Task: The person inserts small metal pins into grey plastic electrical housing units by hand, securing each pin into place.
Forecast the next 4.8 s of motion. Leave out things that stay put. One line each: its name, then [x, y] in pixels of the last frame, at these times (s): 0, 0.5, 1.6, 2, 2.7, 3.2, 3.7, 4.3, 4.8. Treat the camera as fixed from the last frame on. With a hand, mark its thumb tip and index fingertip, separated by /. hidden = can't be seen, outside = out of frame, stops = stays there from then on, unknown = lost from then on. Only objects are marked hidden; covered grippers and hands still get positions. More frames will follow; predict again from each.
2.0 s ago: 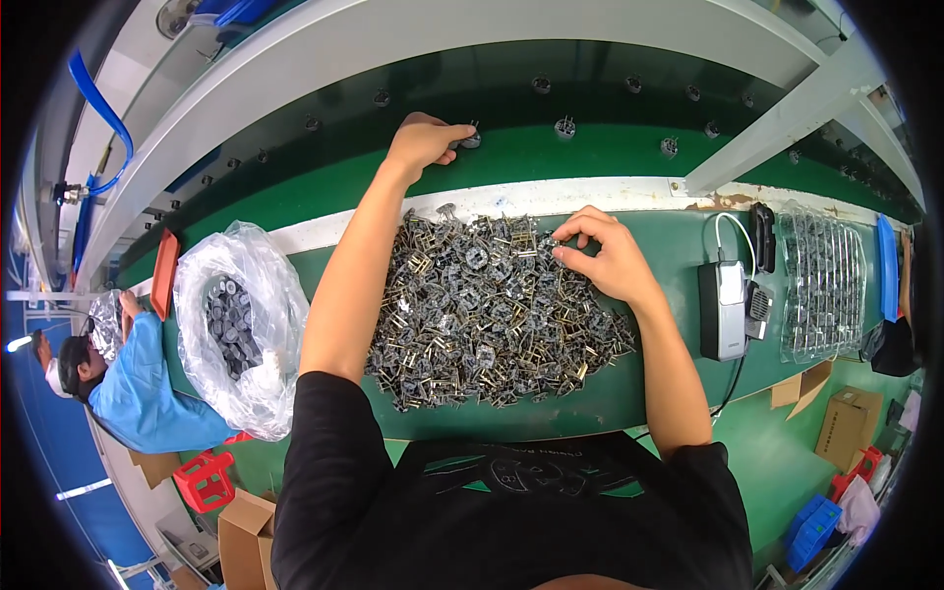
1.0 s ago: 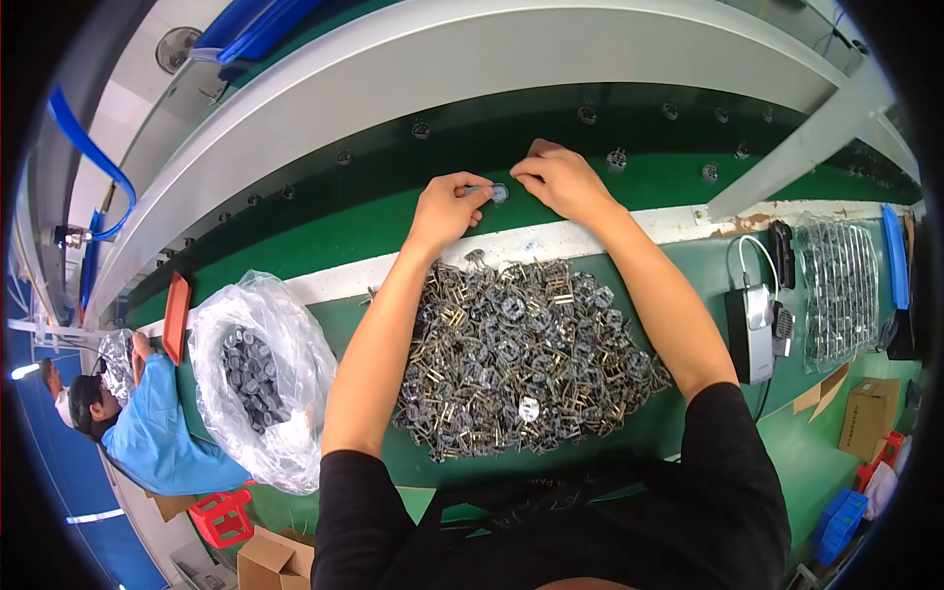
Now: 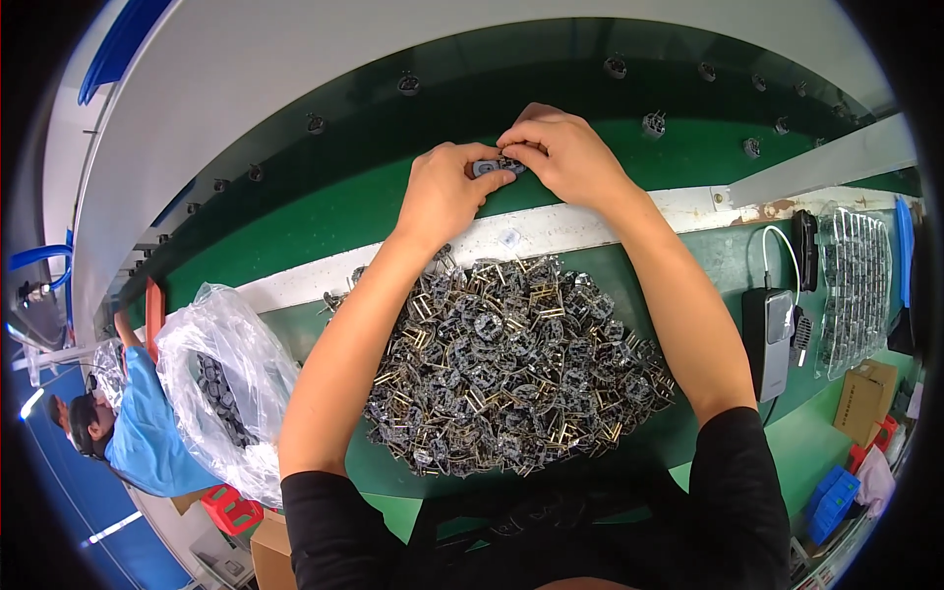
grey plastic housing: [510, 165] [527, 163] [654, 169] stops
grey plastic housing: [484, 168] [498, 162] [311, 164] [332, 200] [472, 225] [519, 216] [531, 237] [532, 258] [418, 142]
metal pin insert: [506, 159] [529, 160] [655, 159] stops
metal pin insert: hidden hidden hidden hidden [530, 231] [607, 210] [567, 234] [537, 260] [420, 139]
left hand: [504, 178]/[489, 159] [528, 173]/[512, 153] [303, 193]/[311, 150] [309, 230]/[342, 170] [462, 326]/[497, 219] [479, 324]/[507, 227] [487, 344]/[518, 255] [478, 341]/[529, 281] [416, 150]/[422, 139]
right hand: [512, 148]/[507, 143] [535, 148]/[529, 144] [621, 259]/[612, 238] [652, 363]/[646, 346] [601, 324]/[606, 279] [600, 308]/[601, 276] [563, 328]/[560, 307] [548, 342]/[540, 343] [636, 274]/[629, 253]

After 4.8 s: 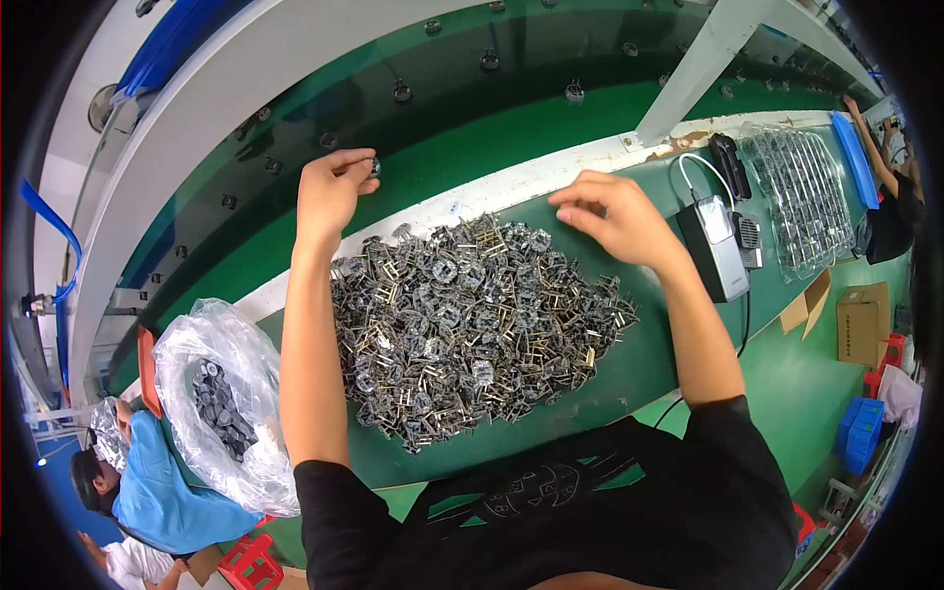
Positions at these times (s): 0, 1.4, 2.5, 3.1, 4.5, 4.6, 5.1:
grey plastic housing: [373, 168] [554, 113] stops
grey plastic housing: hidden hidden [529, 286] [511, 251] [501, 130] stops
grey plastic housing: hidden hidden [496, 302] [462, 255] [467, 242] [475, 244] [506, 255]
metal pin insert: [375, 165] [554, 109] stops
metal pin insert: hidden [579, 210] [539, 288] [514, 249] [501, 126] stops
metal pin insert: hidden hidden hidden hidden hidden [552, 222] [568, 235]
left hand: [370, 161]/[374, 154] [207, 370]/[197, 374] [516, 321]/[518, 272] [491, 256]/[485, 233] [469, 261]/[459, 225] [480, 264]/[468, 228] [518, 279]/[504, 239]
right hand: [564, 216]/[554, 201] [585, 200]/[579, 196] [542, 298]/[547, 279] [574, 240]/[553, 219] [573, 249]/[547, 225] [577, 251]/[553, 229] [574, 251]/[559, 216]

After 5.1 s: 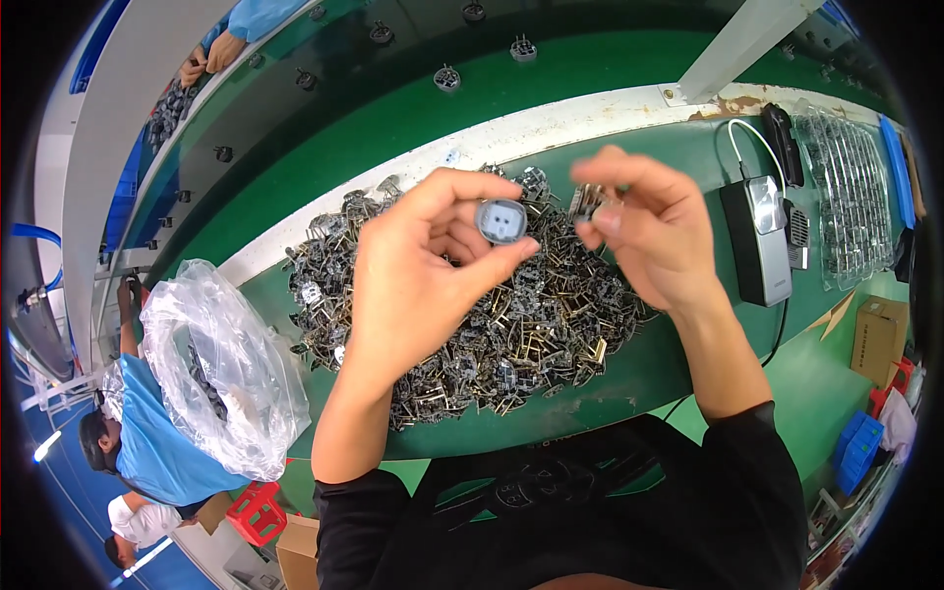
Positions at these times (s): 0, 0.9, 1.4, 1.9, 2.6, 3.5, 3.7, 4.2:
grey plastic housing: [501, 221] [532, 249] [452, 154] [462, 67] stops
grey plastic housing: hidden hidden hidden hidden hidden [300, 308] [479, 247] [547, 250]
grey plastic housing: hidden hidden hidden hidden hidden [301, 323] [440, 267] [502, 269]
metal pin insert: [587, 202] [544, 247] [459, 150] [462, 61] stops
metal pin insert: hidden hidden hidden hidden [603, 157] [571, 204] [554, 232] [547, 253]
left hand: [520, 248]/[504, 196] [538, 272]/[531, 227] [450, 158]/[458, 130] [380, 98]/[365, 100] [233, 355]/[217, 338] [334, 327]/[304, 267] [470, 284]/[463, 214] [538, 283]/[540, 226]
right hand: [595, 219]/[578, 173] [554, 253]/[552, 234] [588, 194]/[574, 167] [585, 198]/[576, 181] [619, 165]/[617, 153] [586, 207]/[581, 185] [565, 249]/[564, 227] [561, 254]/[560, 239]

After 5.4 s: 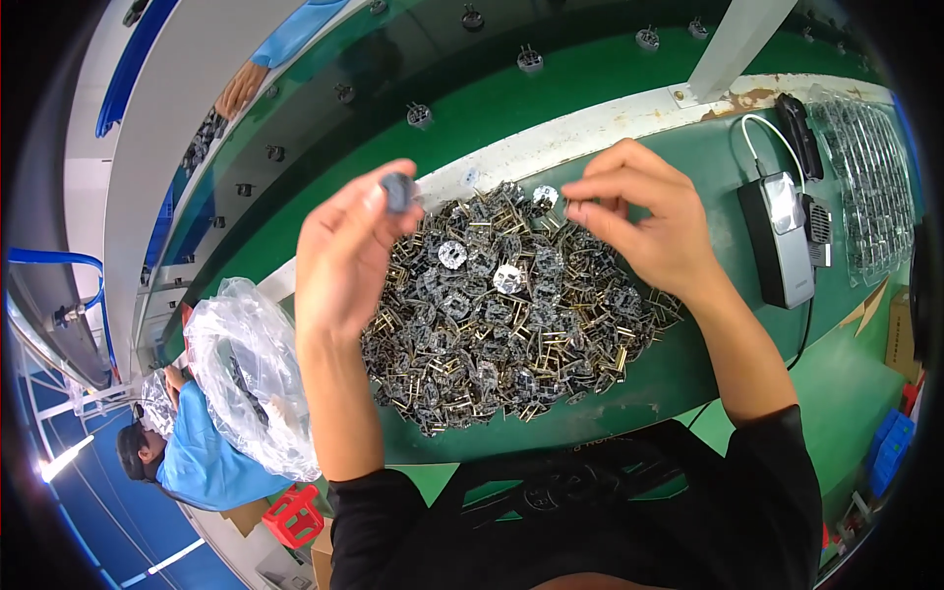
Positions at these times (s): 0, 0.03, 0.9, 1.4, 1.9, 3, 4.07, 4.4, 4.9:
grey plastic housing: [397, 192] [417, 208] [510, 289] [392, 125] [482, 78] stops
grey plastic housing: hidden hidden hidden hidden hidden [336, 297] [549, 283] [545, 279] [543, 251]
grey plastic housing: hidden hidden hidden hidden hidden [296, 299] [514, 296] [511, 297] [499, 264]
metal pin insert: [561, 211] [561, 217] [514, 289] [393, 122] [477, 76] stops
metal pin insert: hidden hidden hidden hidden hidden [594, 196] [558, 283] [558, 281] [546, 257]
left hand: [380, 197]/[404, 171] [396, 215]/[420, 181] [545, 305]/[538, 244] [388, 122]/[384, 116] [240, 326]/[242, 324] [295, 314]/[288, 277] [537, 314]/[550, 305] [531, 310]/[545, 304] [530, 269]/[530, 231]
right hand: [582, 210]/[574, 191] [579, 218]/[573, 200] [568, 276]/[561, 266] [590, 210]/[572, 196] [626, 175]/[609, 169] [605, 196]/[594, 181] [568, 280]/[569, 270] [565, 282]/[563, 269] [580, 267]/[564, 260]

